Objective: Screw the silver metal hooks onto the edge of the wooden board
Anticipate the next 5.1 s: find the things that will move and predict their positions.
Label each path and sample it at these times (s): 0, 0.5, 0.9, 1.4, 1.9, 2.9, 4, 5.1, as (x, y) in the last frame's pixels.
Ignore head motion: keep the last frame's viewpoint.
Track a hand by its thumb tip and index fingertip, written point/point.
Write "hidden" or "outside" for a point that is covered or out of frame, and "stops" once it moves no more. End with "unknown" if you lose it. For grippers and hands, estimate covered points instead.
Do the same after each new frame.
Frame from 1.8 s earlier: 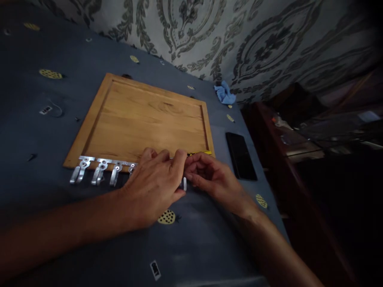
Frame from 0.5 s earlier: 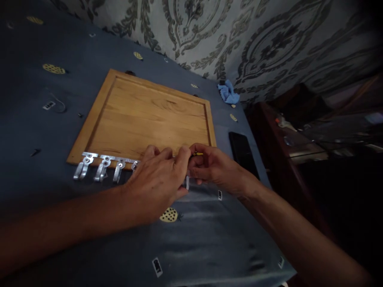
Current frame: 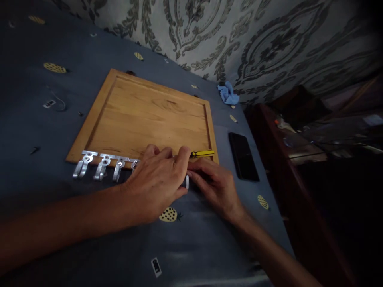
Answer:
right hand: (185, 170)/(179, 171) (188, 174)/(180, 173) (188, 174)/(180, 174) (190, 175)/(177, 170) (189, 175)/(178, 169) (187, 173)/(186, 152) (180, 174)/(182, 154) (196, 179)/(180, 173)

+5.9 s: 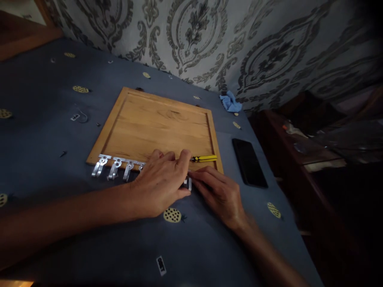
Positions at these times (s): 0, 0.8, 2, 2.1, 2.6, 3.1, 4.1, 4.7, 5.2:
yellow and black screwdriver: (199, 159) (196, 157) (230, 162) (227, 162) (228, 164) (232, 164) (224, 162) (263, 172) (239, 168)
right hand: (192, 178)/(182, 177) (205, 163)/(199, 157) (228, 158)/(227, 158) (220, 158)/(224, 158) (218, 160)/(217, 163) (231, 157)/(227, 161) (210, 161)/(211, 160) (254, 160)/(242, 164) (234, 159)/(229, 164)

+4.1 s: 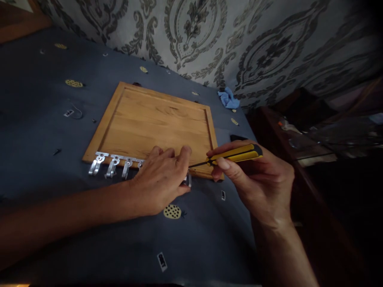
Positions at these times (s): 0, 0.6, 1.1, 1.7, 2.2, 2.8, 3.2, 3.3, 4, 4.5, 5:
yellow and black screwdriver: (227, 157) (268, 167) (242, 163) (242, 170) (240, 166) (234, 162) (235, 161) (233, 159) (232, 161) (232, 161) (232, 165)
right hand: (212, 157)/(213, 156) (258, 154)/(246, 159) (237, 154)/(231, 159) (228, 158)/(230, 169) (228, 156)/(231, 169) (220, 165)/(220, 159) (222, 158)/(227, 149) (226, 160)/(225, 145) (222, 162)/(222, 153) (218, 164)/(222, 154) (221, 167)/(222, 154)

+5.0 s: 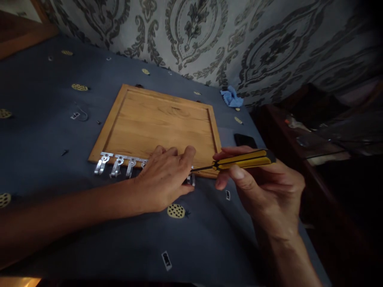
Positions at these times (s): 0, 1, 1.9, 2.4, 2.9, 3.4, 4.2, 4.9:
yellow and black screwdriver: (235, 163) (244, 162) (231, 158) (266, 173) (249, 169) (242, 169) (242, 169) (236, 160)
right hand: (224, 166)/(224, 152) (235, 158)/(235, 155) (214, 161)/(214, 163) (242, 163)/(240, 162) (237, 163)/(235, 165) (225, 164)/(229, 168) (224, 163)/(230, 167) (215, 161)/(218, 165)

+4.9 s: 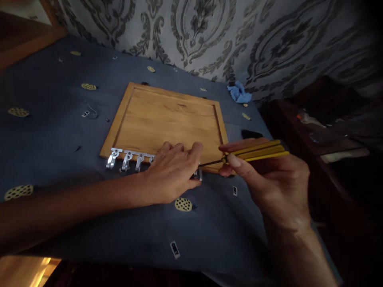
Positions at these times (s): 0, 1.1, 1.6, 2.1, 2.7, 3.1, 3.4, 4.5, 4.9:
yellow and black screwdriver: (244, 155) (248, 159) (247, 160) (252, 161) (246, 158) (244, 161) (239, 155) (243, 158) (240, 158)
right hand: (224, 156)/(226, 160) (230, 158)/(232, 159) (231, 162)/(236, 161) (242, 154)/(244, 154) (232, 152)/(235, 157) (228, 161)/(233, 159) (230, 157)/(234, 145) (239, 154)/(241, 151) (241, 155)/(238, 143)

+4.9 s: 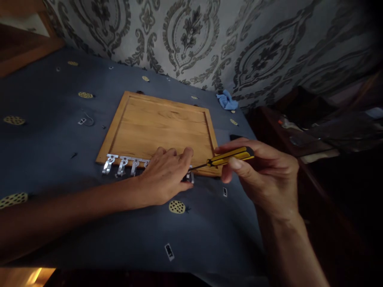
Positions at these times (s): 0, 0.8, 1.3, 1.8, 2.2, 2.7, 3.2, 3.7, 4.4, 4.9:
yellow and black screwdriver: (223, 159) (223, 159) (221, 160) (224, 162) (222, 160) (240, 163) (233, 163) (227, 165) (233, 161) (226, 161)
left hand: (189, 182)/(189, 161) (189, 182)/(189, 160) (190, 181)/(189, 161) (189, 182)/(188, 160) (190, 182)/(188, 161) (187, 179)/(188, 155) outside/(190, 284) outside outside outside
right hand: (223, 157)/(221, 147) (216, 155)/(220, 153) (211, 155)/(221, 162) (221, 163)/(216, 163) (216, 160)/(210, 162) (249, 158)/(235, 154) (239, 158)/(229, 155) (223, 163)/(218, 162) (239, 158)/(229, 154) (225, 158)/(219, 156)

